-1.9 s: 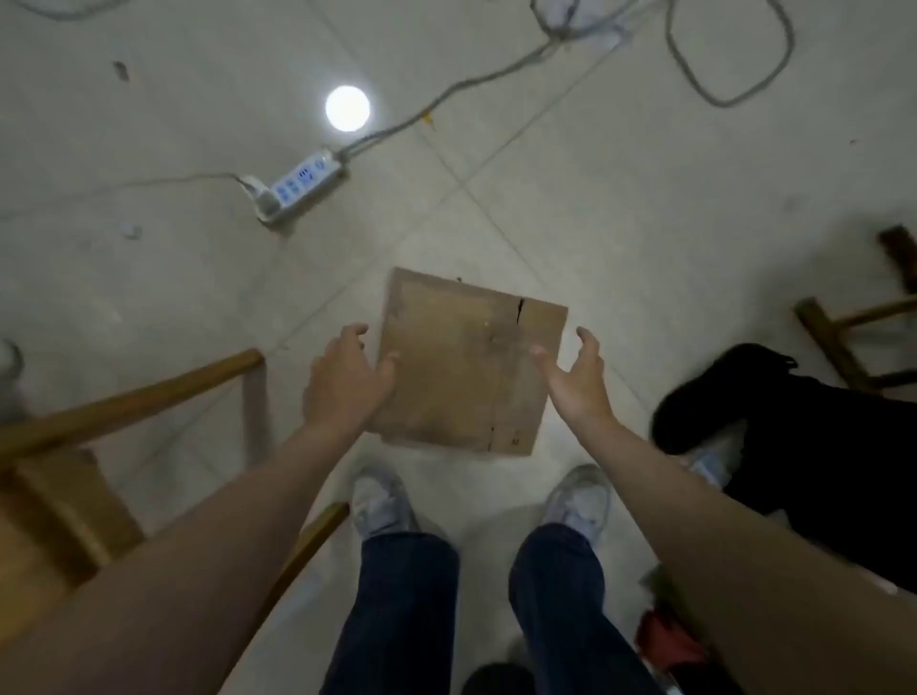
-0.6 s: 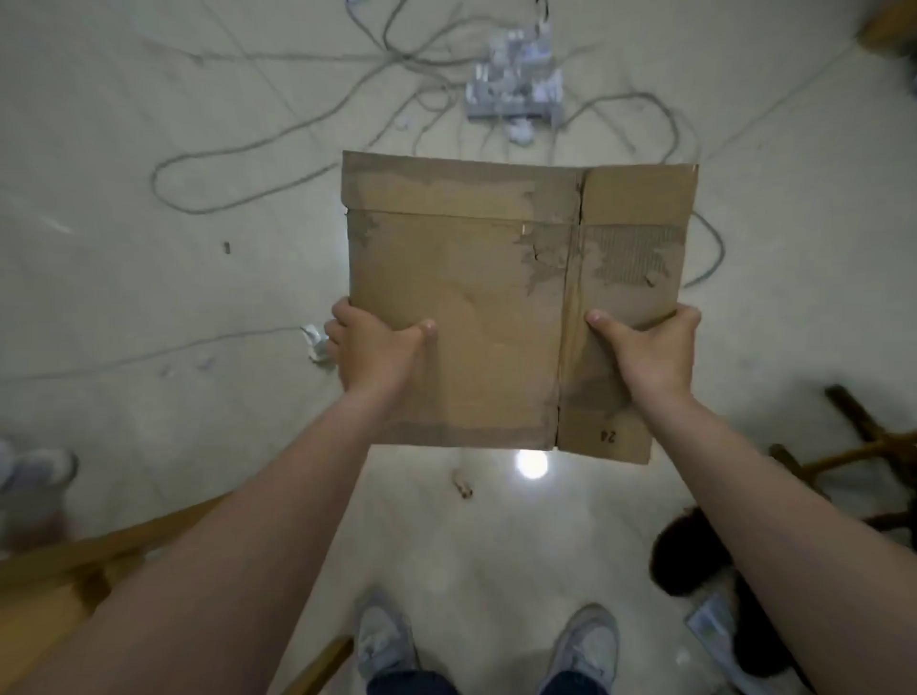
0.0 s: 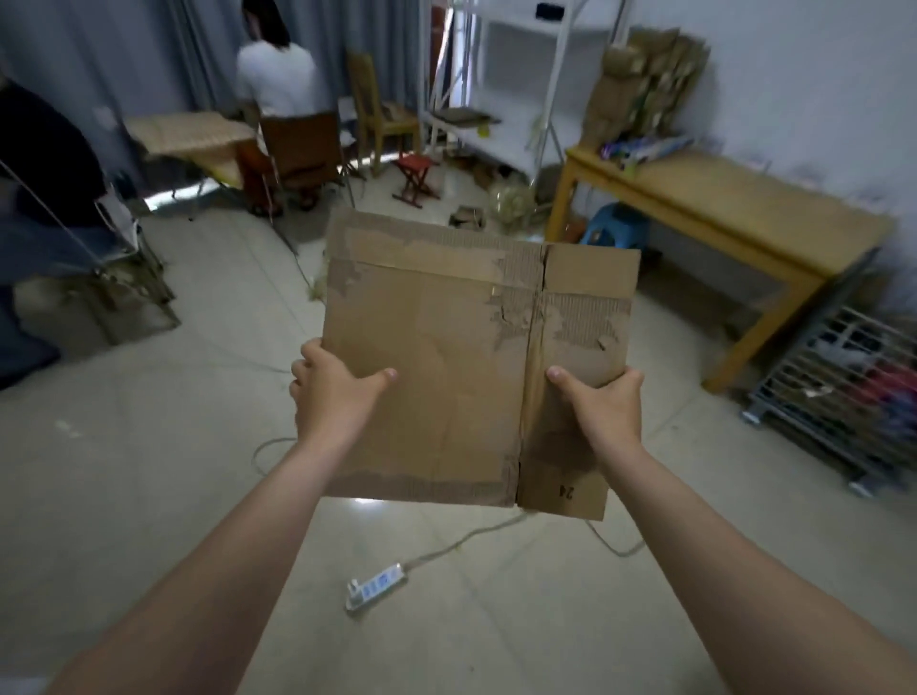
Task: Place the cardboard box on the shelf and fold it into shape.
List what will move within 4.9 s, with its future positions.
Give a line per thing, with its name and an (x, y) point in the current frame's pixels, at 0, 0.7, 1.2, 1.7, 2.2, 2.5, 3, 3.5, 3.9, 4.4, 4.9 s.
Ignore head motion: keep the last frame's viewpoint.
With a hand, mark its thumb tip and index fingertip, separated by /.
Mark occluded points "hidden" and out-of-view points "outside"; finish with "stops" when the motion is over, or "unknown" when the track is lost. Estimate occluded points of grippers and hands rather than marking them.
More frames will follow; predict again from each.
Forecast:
brown cardboard box marked 24: (473, 365) (540, 160) (518, 113) (438, 65) (436, 55) (454, 53) (456, 38) (448, 26) (440, 18) (424, 24) (420, 14)
left hand: (394, 362)/(324, 342) (470, 168)/(424, 153) (452, 104)/(431, 101) (390, 61)/(378, 56) (395, 56)/(385, 51) (419, 52)/(411, 48) (425, 38)/(416, 33) (421, 27)/(414, 24) (416, 20)/(409, 17) (404, 22)/(397, 20) (401, 15)/(396, 13)
right hand: (552, 363)/(608, 362) (597, 166)/(635, 168) (560, 122)/(591, 129) (475, 71)/(506, 80) (470, 60)/(494, 65) (482, 59)/(503, 64) (480, 44)/(497, 47) (470, 30)/(486, 33) (462, 22)/(475, 25) (443, 32)/(453, 33) (438, 18)/(449, 22)

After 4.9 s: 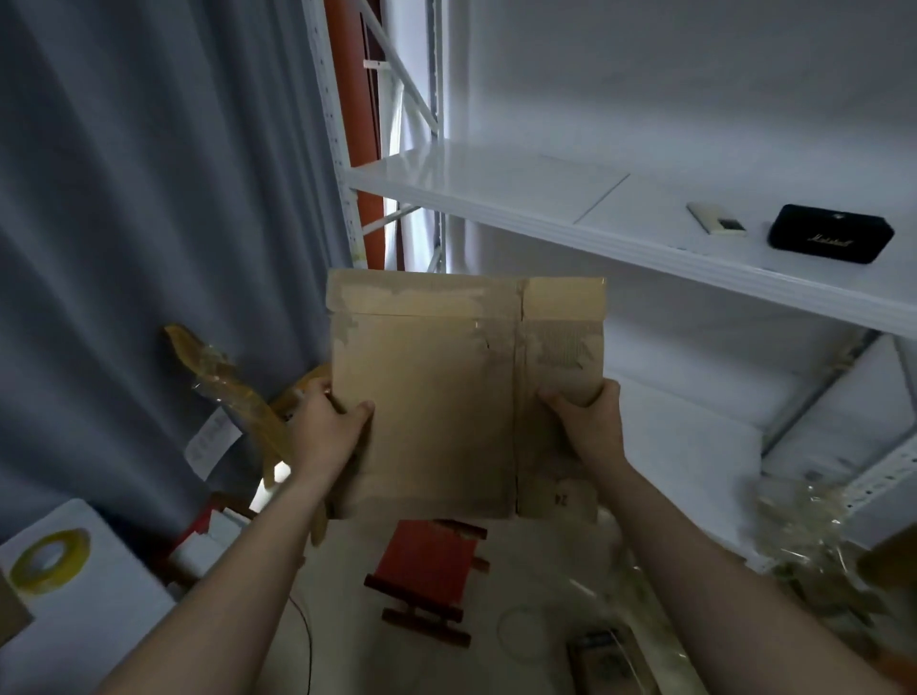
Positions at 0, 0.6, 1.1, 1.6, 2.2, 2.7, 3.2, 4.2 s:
brown cardboard box marked 24: (466, 397) (433, 363) (503, 346) (566, 328) (551, 332) (528, 347) (539, 374) (559, 405)
left hand: (371, 401)/(340, 384) (367, 357)/(361, 343) (451, 333)/(439, 317) (517, 317)/(495, 304) (514, 318)/(497, 306) (500, 334)/(485, 328) (512, 363)/(499, 352) (537, 400)/(530, 378)
right hand: (545, 390)/(585, 383) (487, 378)/(526, 378) (552, 362)/(585, 364) (610, 343)/(638, 348) (587, 342)/(614, 350) (558, 359)/(582, 366) (564, 383)/(588, 385) (584, 418)/(611, 411)

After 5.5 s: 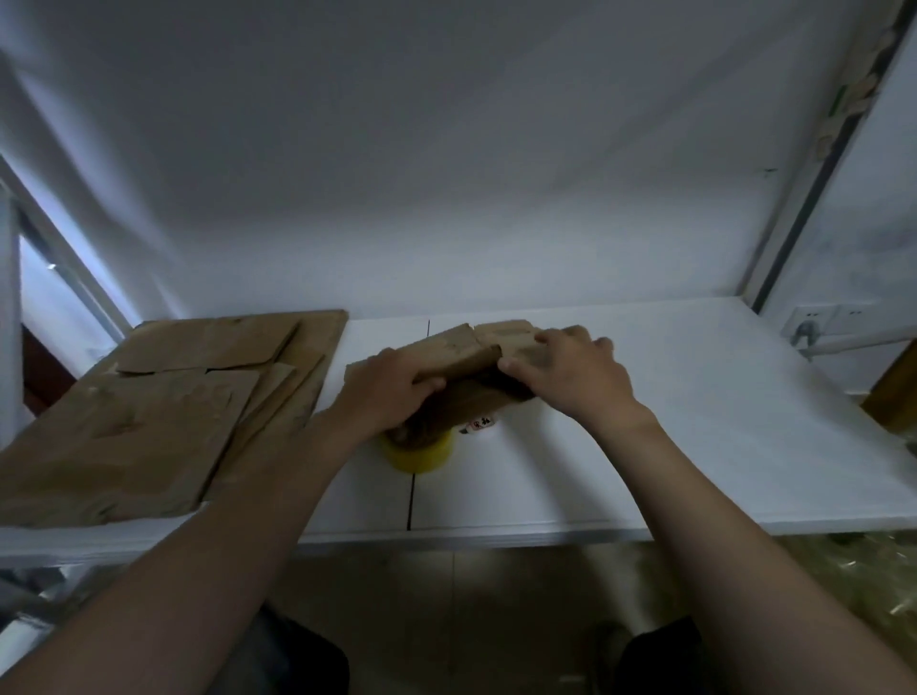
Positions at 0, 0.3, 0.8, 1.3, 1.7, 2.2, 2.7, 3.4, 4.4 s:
brown cardboard box marked 24: (458, 375) (436, 342) (380, 290) (394, 297) (395, 297) (402, 295) (389, 292) (375, 296) (381, 282)
left hand: (444, 376)/(431, 366) (398, 307)/(394, 327) (313, 261)/(324, 278) (344, 304)/(332, 289) (331, 305)/(355, 254) (336, 295)/(362, 240) (336, 299)/(354, 242) (327, 298)/(339, 250) (380, 304)/(371, 256)
right hand: (503, 362)/(539, 337) (501, 329)/(570, 252) (455, 281)/(446, 266) (461, 312)/(482, 280) (463, 310)/(460, 268) (434, 399)/(444, 314) (424, 345)/(422, 285) (398, 388)/(422, 295) (374, 351)/(410, 288)

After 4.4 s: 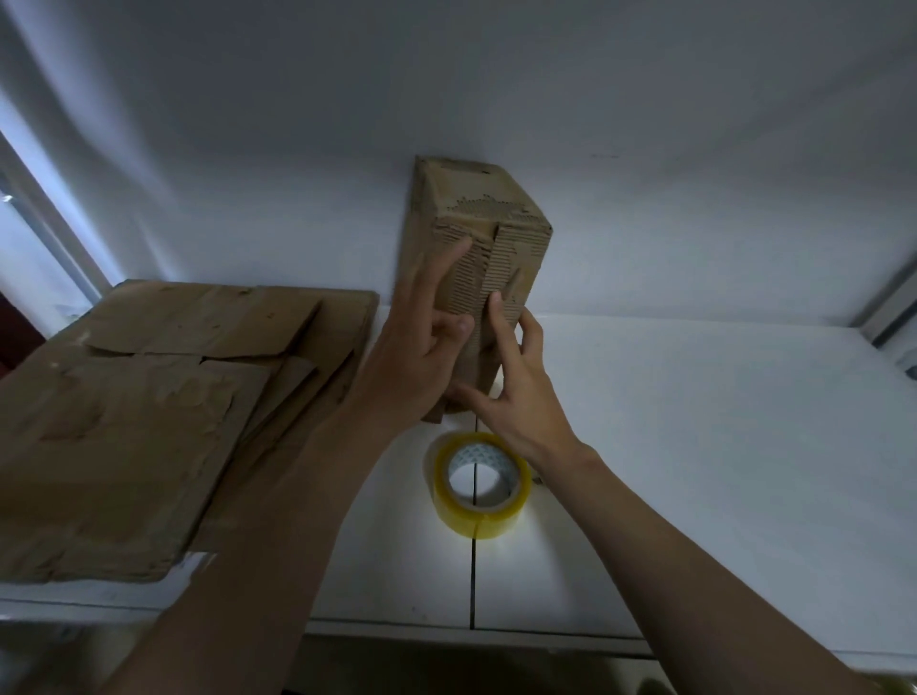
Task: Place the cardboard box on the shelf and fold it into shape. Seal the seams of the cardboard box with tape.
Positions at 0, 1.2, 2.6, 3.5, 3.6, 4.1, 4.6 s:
brown cardboard box marked 24: (470, 279) (492, 286) (455, 332) (534, 461) (536, 454) (459, 439) (500, 475)
yellow roll of packing tape: (480, 483) (480, 483) (593, 457) (645, 285) (651, 279) (544, 293) (593, 364)
left hand: (466, 312)/(466, 241) (506, 250)/(550, 267) (414, 359)/(346, 224) (461, 419)/(464, 280) (471, 407)/(475, 278) (351, 433)/(391, 301) (420, 485)/(449, 352)
right hand: (446, 377)/(501, 289) (502, 359)/(530, 295) (613, 482)/(597, 449) (657, 306)/(652, 268) (659, 301)/(658, 258) (528, 320)/(538, 268) (588, 391)/(591, 369)

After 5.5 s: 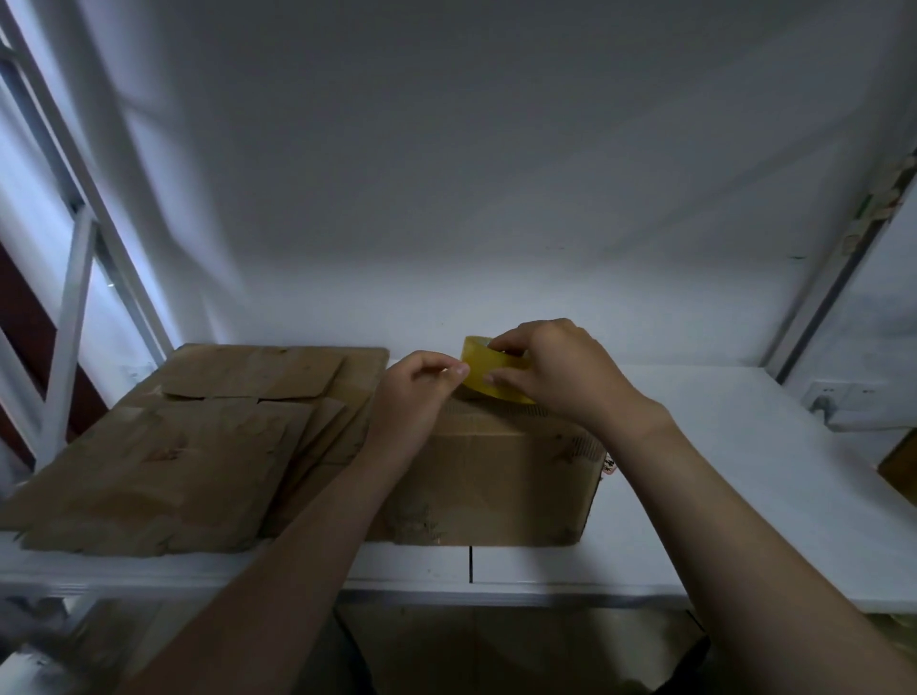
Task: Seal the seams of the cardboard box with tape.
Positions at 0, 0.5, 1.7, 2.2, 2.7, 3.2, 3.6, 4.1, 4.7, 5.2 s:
yellow roll of packing tape: (502, 368) (504, 365) (511, 367) (513, 365) (511, 366) (473, 369) (446, 372) (435, 377) (431, 367) (440, 373)
left hand: (458, 365)/(458, 367) (439, 364)/(458, 378) (451, 366)/(465, 378) (450, 379)/(441, 367) (415, 367)/(393, 363) (342, 367)/(314, 363) (333, 401)/(314, 406) (324, 415)/(306, 421) (347, 425)/(326, 432) (364, 430)/(343, 439)
right hand: (488, 370)/(485, 340) (503, 336)/(499, 340) (533, 366)/(525, 307) (539, 363)/(522, 308) (545, 368)/(505, 319) (501, 358)/(437, 335) (452, 365)/(401, 348) (456, 378)/(400, 359) (461, 358)/(406, 344) (474, 368)/(410, 349)

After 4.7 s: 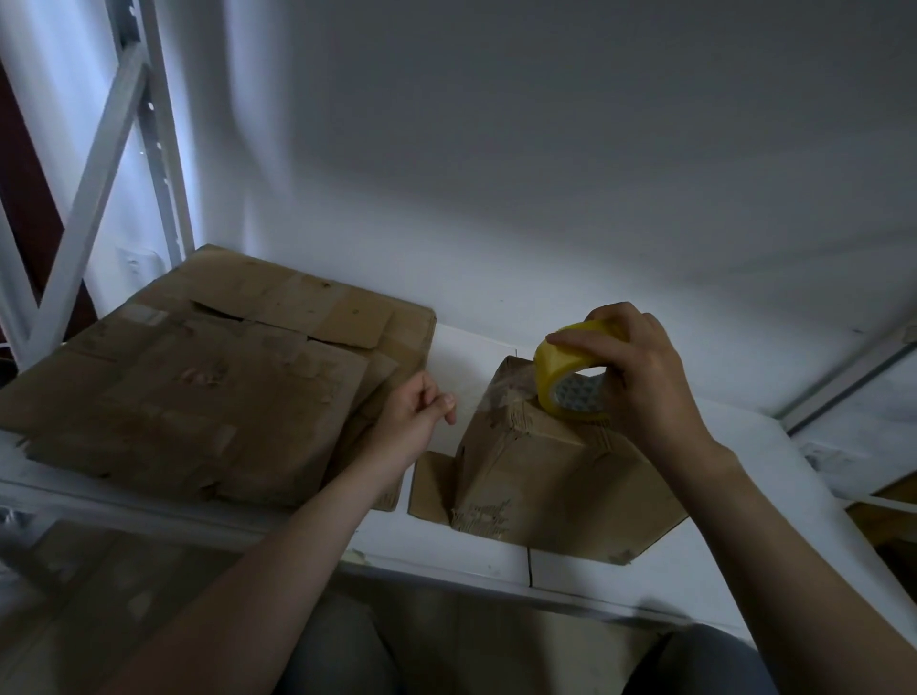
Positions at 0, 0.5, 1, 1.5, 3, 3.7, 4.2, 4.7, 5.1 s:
brown cardboard box marked 24: (562, 466) (562, 466) (562, 466) (570, 472) (590, 478) stops
yellow roll of packing tape: (582, 373) (580, 379) (580, 380) (585, 373) (659, 391) (710, 411) (711, 408) (752, 430) (757, 434)
left hand: (441, 402)/(427, 407) (457, 411)/(443, 419) (467, 414)/(460, 423) (554, 416)/(513, 368) (594, 424)/(568, 354) (637, 444)/(568, 361) (655, 459)/(599, 371) (672, 463)/(596, 371) (713, 497)/(656, 393)
right hand: (621, 372)/(557, 339) (616, 382)/(556, 344) (617, 384)/(558, 344) (608, 375)/(585, 322) (677, 410)/(685, 353) (727, 428)/(744, 378) (728, 414)/(729, 371) (763, 444)/(782, 391) (770, 447)/(804, 396)

